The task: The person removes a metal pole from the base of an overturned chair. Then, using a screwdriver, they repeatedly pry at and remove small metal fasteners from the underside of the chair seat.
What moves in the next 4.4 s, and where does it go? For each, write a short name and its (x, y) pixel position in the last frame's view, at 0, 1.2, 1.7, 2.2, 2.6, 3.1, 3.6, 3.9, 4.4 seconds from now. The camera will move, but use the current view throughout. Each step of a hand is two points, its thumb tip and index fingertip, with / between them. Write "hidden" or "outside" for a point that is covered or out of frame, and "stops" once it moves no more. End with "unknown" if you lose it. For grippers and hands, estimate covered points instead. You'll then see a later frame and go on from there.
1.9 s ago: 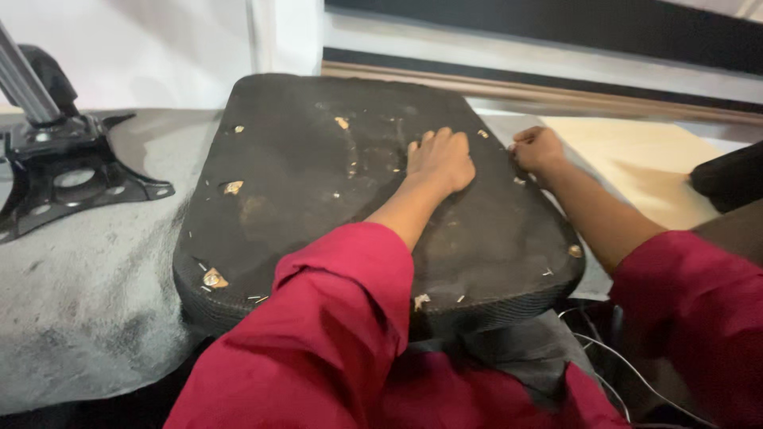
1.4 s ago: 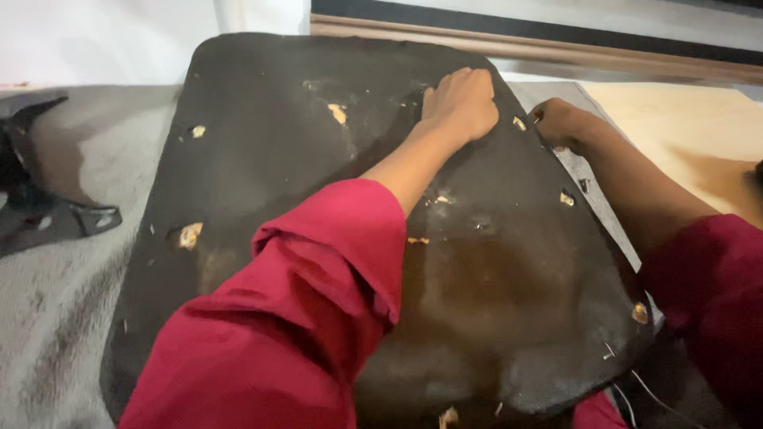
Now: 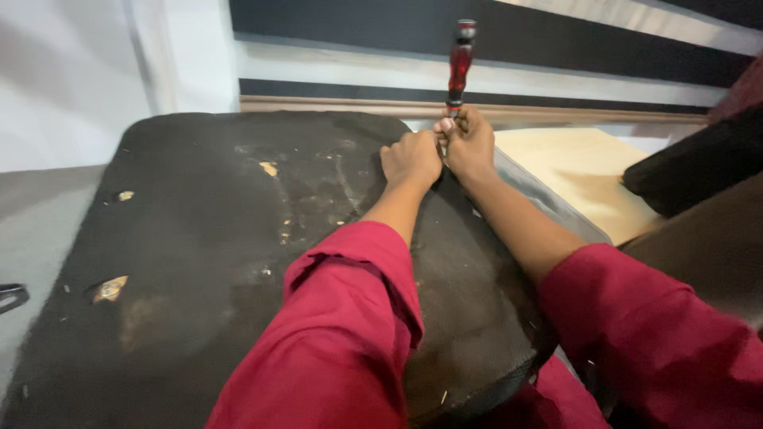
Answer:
left hand: (433, 150)/(434, 154) (435, 145)/(430, 144) (425, 141)/(422, 140) (433, 136)/(431, 134) stops

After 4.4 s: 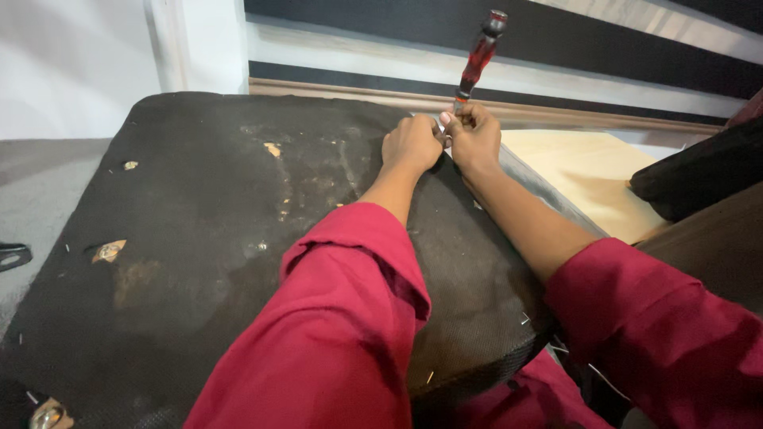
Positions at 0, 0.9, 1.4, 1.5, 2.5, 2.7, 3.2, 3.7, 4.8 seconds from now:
red and black screwdriver: (471, 75) (443, 74) (461, 75) (463, 74) (467, 75) (466, 75) (474, 87) (467, 82) (473, 81)

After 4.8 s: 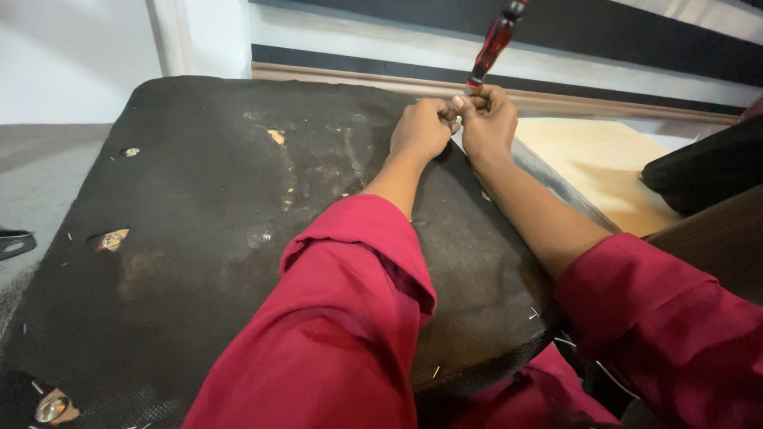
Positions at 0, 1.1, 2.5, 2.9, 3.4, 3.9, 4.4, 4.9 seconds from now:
right hand: (458, 99)/(468, 92) (455, 99)/(461, 92) (459, 97)/(458, 94) (460, 97)/(458, 90) (451, 104)/(455, 102) (456, 103)/(463, 99) (460, 99)/(465, 105) (460, 102)/(460, 105)

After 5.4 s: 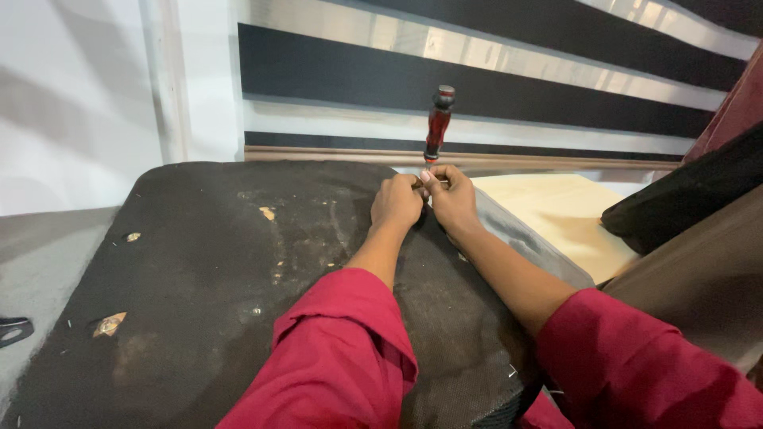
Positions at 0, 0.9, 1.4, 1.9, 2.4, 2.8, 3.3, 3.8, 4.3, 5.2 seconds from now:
red and black screwdriver: (434, 141) (438, 139) (430, 141) (428, 142) (440, 137) (452, 143) (433, 138) (442, 138) (428, 139) (436, 140)

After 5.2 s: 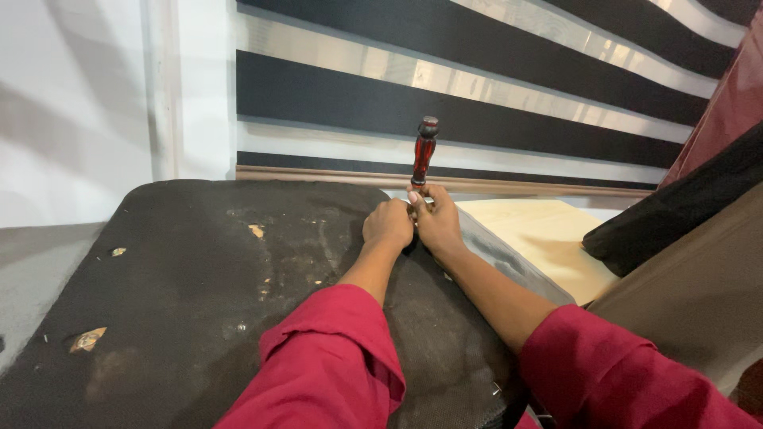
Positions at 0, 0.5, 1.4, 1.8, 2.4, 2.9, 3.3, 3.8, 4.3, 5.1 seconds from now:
red and black screwdriver: (421, 168) (427, 166) (427, 168) (426, 169) (436, 168) (448, 173) (420, 168) (427, 165) (425, 167) (418, 171)

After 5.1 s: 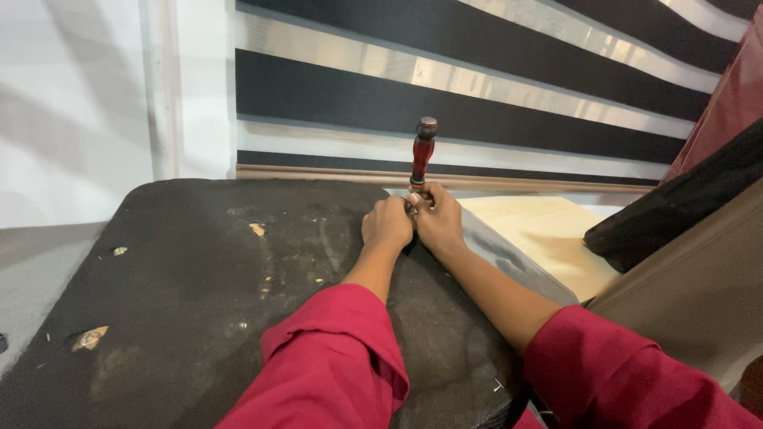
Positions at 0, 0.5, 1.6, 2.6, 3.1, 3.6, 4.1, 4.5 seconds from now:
red and black screwdriver: (418, 169) (421, 168) (426, 168) (427, 156) (419, 161) (433, 159) (447, 163) (432, 159)

